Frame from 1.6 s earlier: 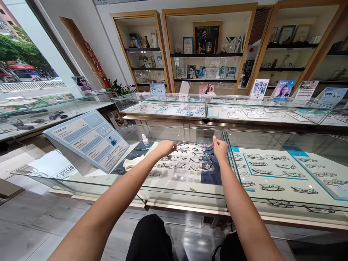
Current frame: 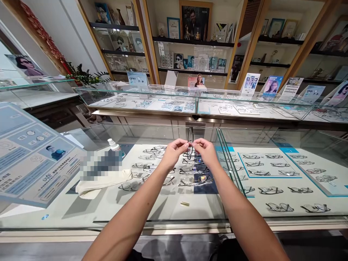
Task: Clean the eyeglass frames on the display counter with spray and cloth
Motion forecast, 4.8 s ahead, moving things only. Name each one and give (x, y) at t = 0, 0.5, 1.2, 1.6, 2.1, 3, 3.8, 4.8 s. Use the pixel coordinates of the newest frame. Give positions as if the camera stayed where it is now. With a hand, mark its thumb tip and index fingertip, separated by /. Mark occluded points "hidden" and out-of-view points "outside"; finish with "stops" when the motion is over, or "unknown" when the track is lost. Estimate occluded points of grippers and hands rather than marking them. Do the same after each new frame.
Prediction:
black thin-framed eyeglasses: (190, 144) (190, 144) (189, 142) (187, 142) (187, 141) (176, 137) (189, 145) (201, 139)
left hand: (190, 144)/(189, 145) (189, 144)/(188, 145) (188, 142)/(186, 143) (186, 141)/(185, 143) (186, 142)/(185, 143) (174, 135)/(173, 136) (188, 145)/(187, 146) (128, 147)/(109, 145)
right hand: (193, 144)/(193, 146) (192, 144)/(193, 146) (192, 145)/(192, 148) (205, 138)/(203, 138) (206, 139)/(205, 133) (197, 143)/(196, 139) (188, 148)/(186, 145) (199, 142)/(197, 144)

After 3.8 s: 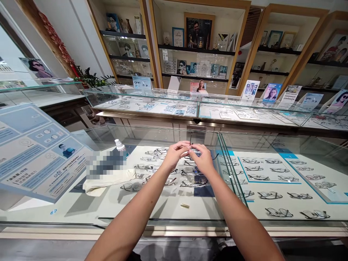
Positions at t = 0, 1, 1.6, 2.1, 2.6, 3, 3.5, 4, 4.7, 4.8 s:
black thin-framed eyeglasses: (191, 147) (203, 141) (202, 141) (192, 144) (188, 146) (197, 142) (199, 143) (198, 144) (202, 144) (203, 144)
small white spray bottle with blue label: (120, 149) (121, 149) (164, 138) (180, 145) (182, 147) (184, 147) (155, 138) (137, 145) stops
left hand: (191, 147)/(189, 148) (133, 147)/(115, 145) (157, 129)/(167, 137) (181, 138)/(184, 146) (184, 139)/(185, 148) (189, 144)/(188, 150) (161, 136)/(159, 136) (145, 144)/(143, 143) (126, 151)/(117, 139) (120, 166)/(124, 156)
right hand: (190, 150)/(188, 147) (201, 144)/(198, 146) (201, 143)/(199, 145) (193, 147)/(191, 151) (189, 150)/(188, 156) (197, 144)/(195, 147) (200, 143)/(197, 145) (200, 144)/(199, 145) (203, 144)/(202, 145) (203, 143)/(202, 145)

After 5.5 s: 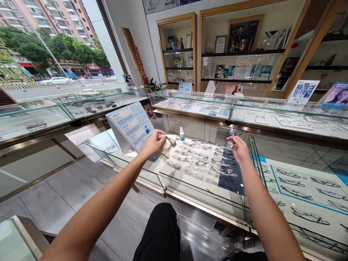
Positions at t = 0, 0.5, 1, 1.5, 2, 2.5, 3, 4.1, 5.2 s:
black thin-framed eyeglasses: (232, 138) (233, 136) (237, 134) (235, 134) (233, 134) (233, 134) (232, 135) (224, 139) (222, 139)
cream cleaning cloth: (166, 144) (204, 138) (210, 138) (215, 138) (219, 139) (220, 139) (218, 137) (221, 132) (220, 132)
left hand: (167, 138)/(165, 136) (198, 134)/(199, 131) unknown
right hand: (232, 137)/(230, 138) (233, 136)/(231, 138) (237, 134)/(234, 135) (237, 133)/(234, 135) (234, 134)/(232, 136) (234, 134)/(231, 136) (233, 134)/(231, 137) (224, 138)/(223, 142) (223, 139)/(221, 143)

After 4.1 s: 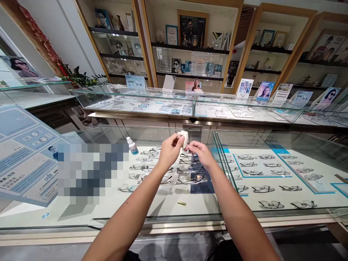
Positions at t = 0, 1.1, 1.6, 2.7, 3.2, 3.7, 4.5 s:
cream cleaning cloth: (183, 139) (182, 139) (182, 138) (182, 139) (176, 137) (179, 140) (177, 142)
left hand: (184, 138)/(181, 145) (188, 142)/(187, 142) (184, 137)/(185, 141) (190, 143)/(185, 140) (183, 137)/(180, 136) (186, 139)/(184, 142) (184, 138)/(183, 141)

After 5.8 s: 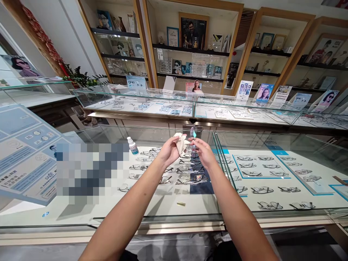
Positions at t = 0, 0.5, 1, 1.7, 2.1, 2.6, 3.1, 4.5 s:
black thin-framed eyeglasses: (192, 138) (187, 141) (194, 148) (203, 143) (203, 143) (207, 139) (196, 145) (194, 140)
cream cleaning cloth: (181, 144) (181, 144) (186, 147) (190, 145) (191, 153) (180, 146) (188, 149) (194, 152)
left hand: (181, 138)/(186, 135) (181, 140)/(188, 133) (185, 138)/(188, 139) (182, 137)/(186, 143) (191, 150)/(193, 152) (183, 138)/(181, 144) (186, 144)/(186, 148) (195, 149)/(195, 152)
right hand: (194, 141)/(192, 145) (188, 146)/(184, 149) (195, 141)/(193, 142) (205, 136)/(203, 136) (206, 137)/(205, 136) (210, 135)/(208, 135) (199, 139)/(197, 141) (195, 141)/(194, 142)

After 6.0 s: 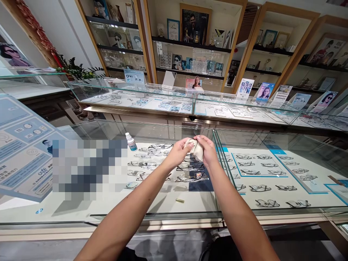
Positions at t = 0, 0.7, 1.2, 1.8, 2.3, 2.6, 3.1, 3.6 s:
black thin-framed eyeglasses: (194, 139) (192, 140) (192, 139) (192, 139) (194, 139) (194, 140) (201, 134) (200, 137)
cream cleaning cloth: (195, 149) (191, 152) (192, 153) (191, 153) (193, 151) (193, 146) (167, 140) (171, 137)
left hand: (196, 143)/(195, 145) (195, 142)/(190, 147) (195, 144)/(192, 147) (195, 143)/(191, 147) (196, 144)/(192, 146) (188, 136)/(187, 142) (175, 130)/(171, 133) (181, 135)/(178, 131)
right hand: (197, 137)/(195, 139) (195, 139)/(193, 140) (196, 138)/(194, 140) (195, 138)/(194, 141) (196, 138)/(195, 140) (199, 136)/(197, 138) (205, 133)/(204, 135) (204, 135)/(201, 138)

